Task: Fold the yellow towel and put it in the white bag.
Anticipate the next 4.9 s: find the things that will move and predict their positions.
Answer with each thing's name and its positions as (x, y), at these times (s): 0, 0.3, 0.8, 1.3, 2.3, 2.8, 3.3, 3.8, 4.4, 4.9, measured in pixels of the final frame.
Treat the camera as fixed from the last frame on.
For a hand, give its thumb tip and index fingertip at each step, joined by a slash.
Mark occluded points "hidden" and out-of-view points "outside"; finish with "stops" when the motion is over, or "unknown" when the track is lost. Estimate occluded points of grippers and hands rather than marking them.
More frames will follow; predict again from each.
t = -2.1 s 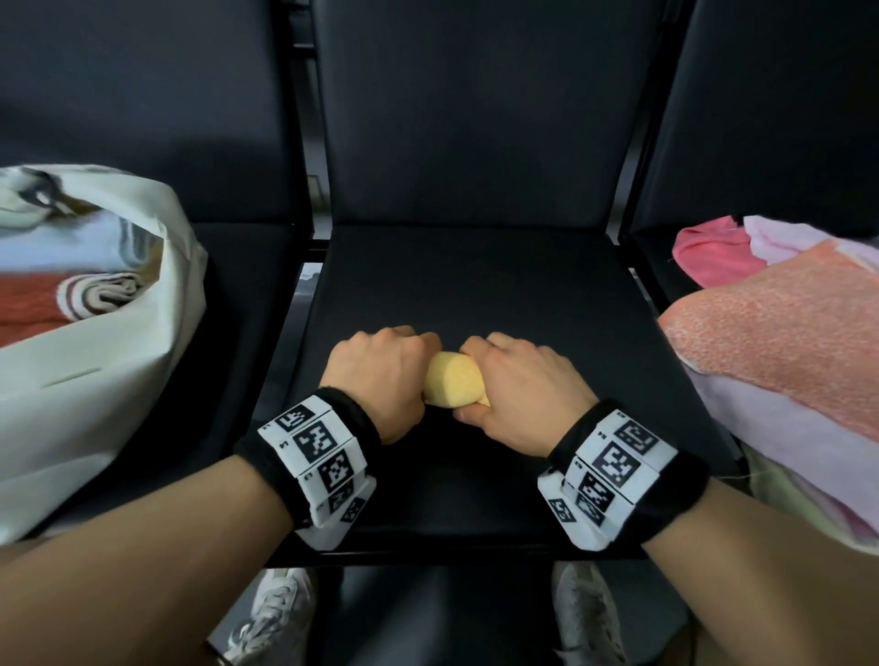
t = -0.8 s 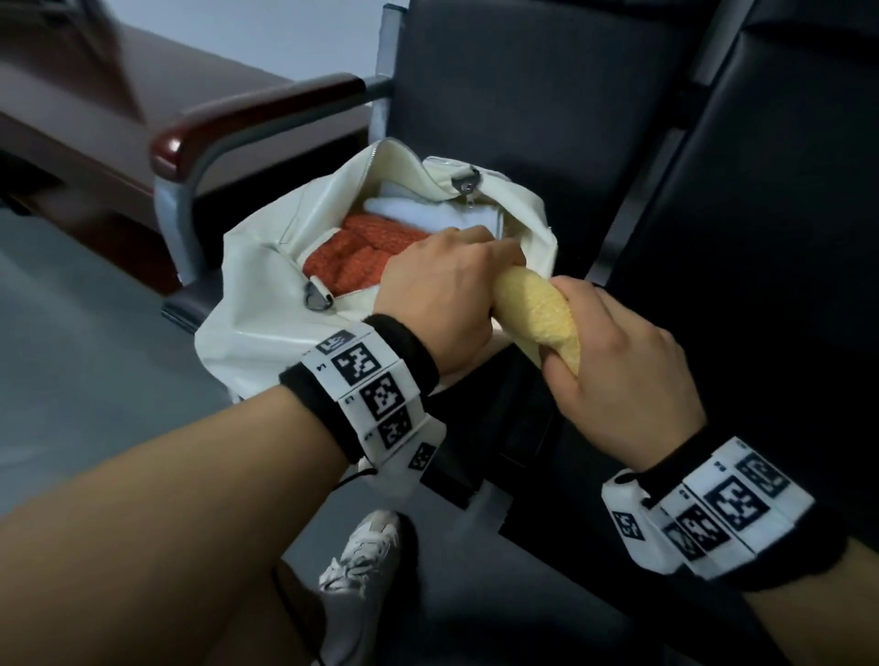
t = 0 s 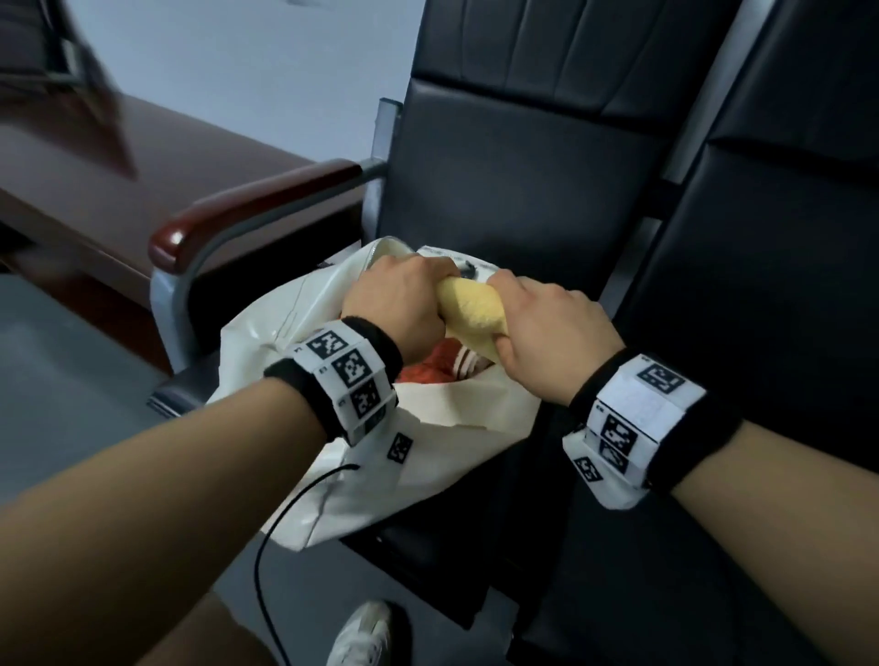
yellow towel: (470, 309) (458, 280) (443, 289) (437, 291) (427, 232) (445, 258) (449, 277) stops
left hand: (435, 310)/(462, 283) (422, 284)/(441, 265) (418, 295)/(417, 285) (420, 301)/(420, 284) (407, 234)/(411, 230) (415, 257)/(422, 239) (416, 259)/(425, 261) (430, 286)/(431, 283) (430, 318)/(441, 272) (444, 315)/(435, 291)
right hand: (499, 325)/(494, 290) (486, 295)/(483, 267) (464, 287)/(462, 263) (456, 294)/(466, 292) (406, 283)/(427, 266) (409, 320)/(439, 296) (412, 338)/(430, 324) (425, 324)/(441, 313) (437, 317)/(453, 287) (448, 307)/(458, 309)

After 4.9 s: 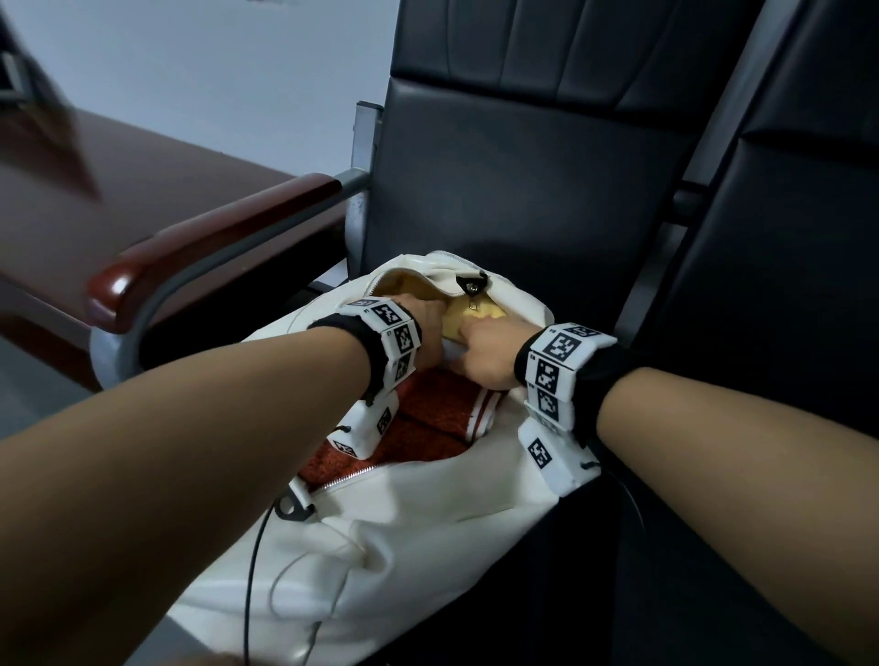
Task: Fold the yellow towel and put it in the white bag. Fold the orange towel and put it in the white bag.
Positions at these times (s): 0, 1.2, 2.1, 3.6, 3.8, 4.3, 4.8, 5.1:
left hand: (450, 359)/(436, 327) outside (713, 483)/(723, 483) (414, 495)/(407, 473) (417, 496)/(409, 477) (585, 553)/(562, 501) outside outside
right hand: (455, 354)/(466, 351) outside (783, 533)/(792, 521) (433, 506)/(419, 491) (437, 508)/(424, 497) (631, 603)/(602, 549) outside outside

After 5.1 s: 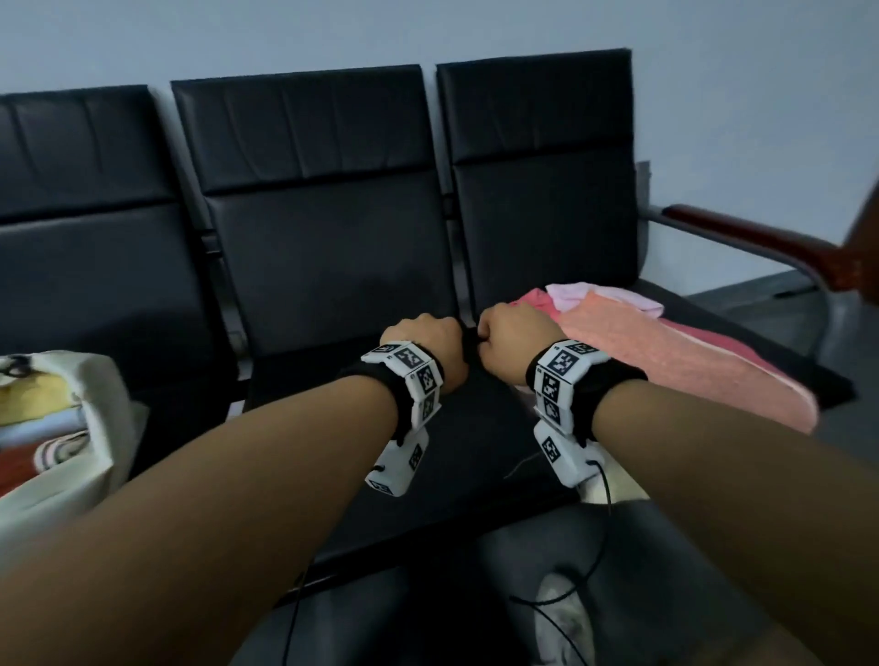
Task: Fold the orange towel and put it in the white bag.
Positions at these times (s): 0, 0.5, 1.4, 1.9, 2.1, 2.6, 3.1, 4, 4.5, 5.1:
orange towel: (666, 357) (666, 357) (654, 358) (674, 339) (692, 345) (657, 338) (580, 367) (365, 420) (372, 431) (360, 431)
left hand: (461, 360)/(450, 349) (568, 385)/(561, 380) (611, 410)/(610, 408) (611, 370)/(614, 355) (627, 346)/(630, 342) (630, 318)/(638, 290) (541, 294)/(550, 242) (329, 331)/(323, 300) (327, 379)/(344, 357) (307, 368)/(319, 392)
right hand: (481, 348)/(484, 344) (604, 387)/(602, 378) (628, 407)/(638, 407) (632, 360)/(628, 358) (642, 347)/(637, 335) (646, 310)/(657, 301) (550, 289)/(569, 297) (327, 334)/(317, 338) (369, 358)/(357, 365) (340, 368)/(331, 362)

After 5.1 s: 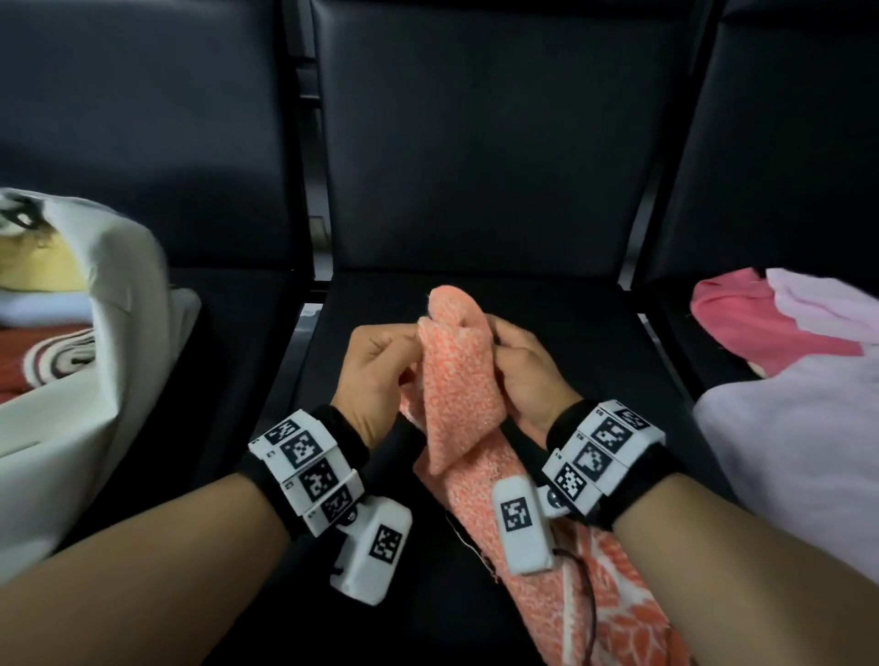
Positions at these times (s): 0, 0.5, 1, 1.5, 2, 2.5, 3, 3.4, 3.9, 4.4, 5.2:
orange towel: (488, 474) (482, 470) (476, 458) (471, 457) (462, 450) (466, 451) (478, 472) (478, 464) (471, 455) (472, 450) (478, 465)
left hand: (425, 343)/(432, 380) (437, 320)/(421, 324) (443, 350)/(413, 278) (453, 329)/(450, 326) (364, 272)/(377, 295) (350, 268)/(365, 296) (455, 338)/(450, 360) (426, 317)/(418, 336) (367, 286)/(367, 312) (369, 281)/(367, 318) (442, 310)/(456, 344)
right hand: (464, 339)/(449, 321) (475, 322)/(469, 344) (485, 307)/(465, 298) (474, 313)/(465, 299) (478, 346)/(484, 358) (497, 318)/(518, 344) (459, 352)/(427, 326) (455, 352)/(468, 330) (462, 314)/(484, 347) (513, 300)/(508, 318) (462, 312)/(461, 322)

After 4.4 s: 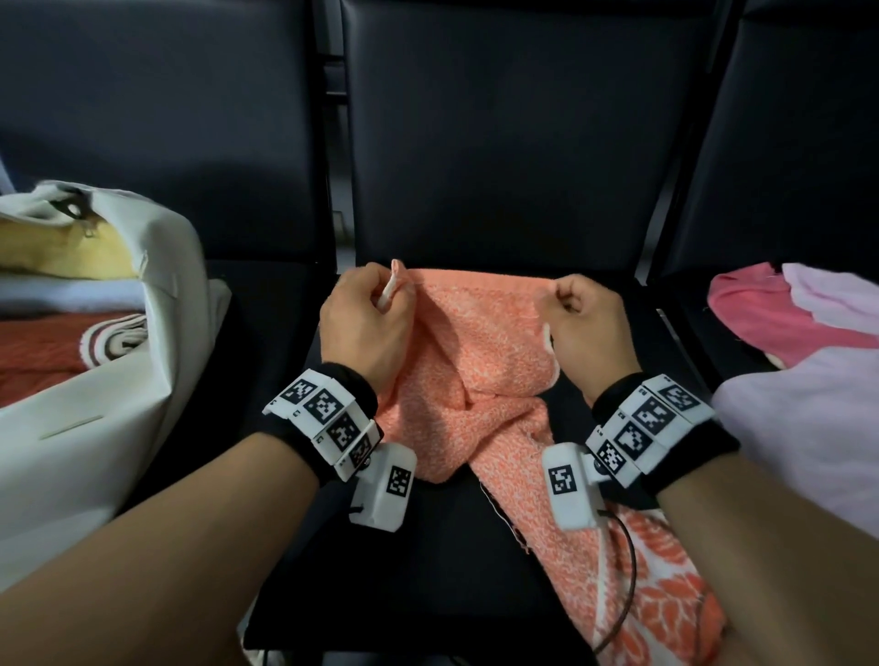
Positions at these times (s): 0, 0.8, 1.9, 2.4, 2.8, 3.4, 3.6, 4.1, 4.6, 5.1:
orange towel: (501, 433) (509, 445) (511, 445) (509, 443) (507, 442) (505, 436) (506, 436) (503, 431) (527, 450) (569, 533)
left hand: (403, 270)/(401, 306) (476, 297)/(488, 330) (488, 317)/(485, 347) (461, 331)/(459, 300) (435, 318)/(425, 324) (404, 310)/(414, 294) (414, 296)/(417, 295) (403, 252)/(415, 267) (443, 246)/(447, 254) (505, 292)/(515, 303)
right hand: (539, 290)/(535, 307) (494, 299)/(493, 309) (481, 318)/(477, 314) (492, 296)/(478, 310) (512, 278)/(500, 297) (546, 266)/(533, 278) (545, 275)/(540, 277) (552, 262)/(539, 273) (606, 264)/(588, 273) (665, 338)/(651, 343)

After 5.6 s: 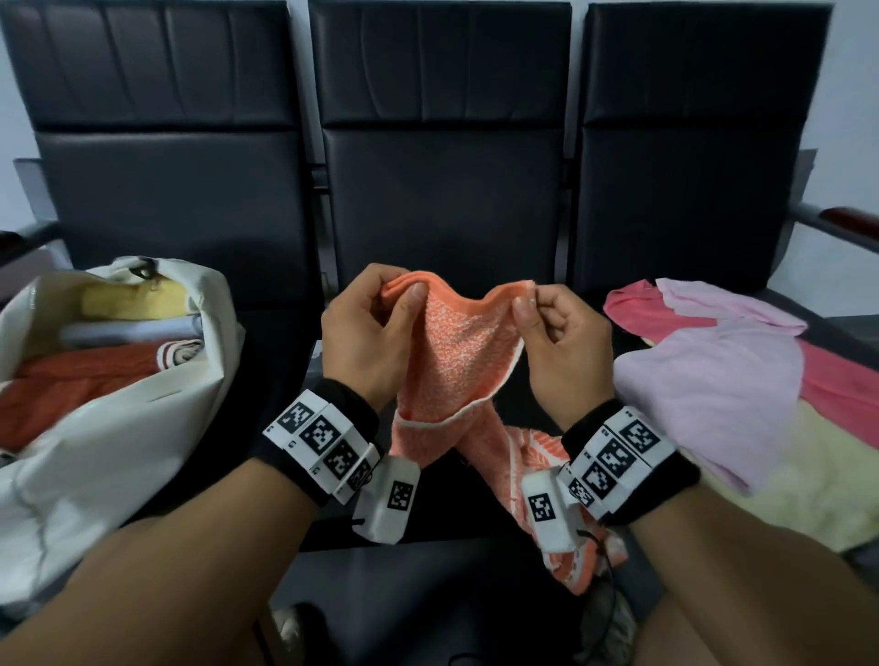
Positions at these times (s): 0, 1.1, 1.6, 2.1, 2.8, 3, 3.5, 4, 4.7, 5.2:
orange towel: (470, 426) (450, 470) (389, 447) (443, 450) (439, 364) (437, 343) (448, 286) (449, 231) (462, 315) (460, 333)
left hand: (418, 283)/(421, 285) outside outside outside (381, 57)/(377, 68) (385, 81)/(381, 90) (403, 75)/(400, 82) (404, 72)/(401, 76) (433, 287)/(430, 283) (445, 390)/(430, 385)
right hand: (520, 294)/(512, 299) outside outside outside (553, 45)/(539, 77) (521, 60)/(513, 102) (496, 63)/(489, 84) (486, 46)/(480, 66) (501, 273)/(502, 275) (496, 381)/(518, 379)

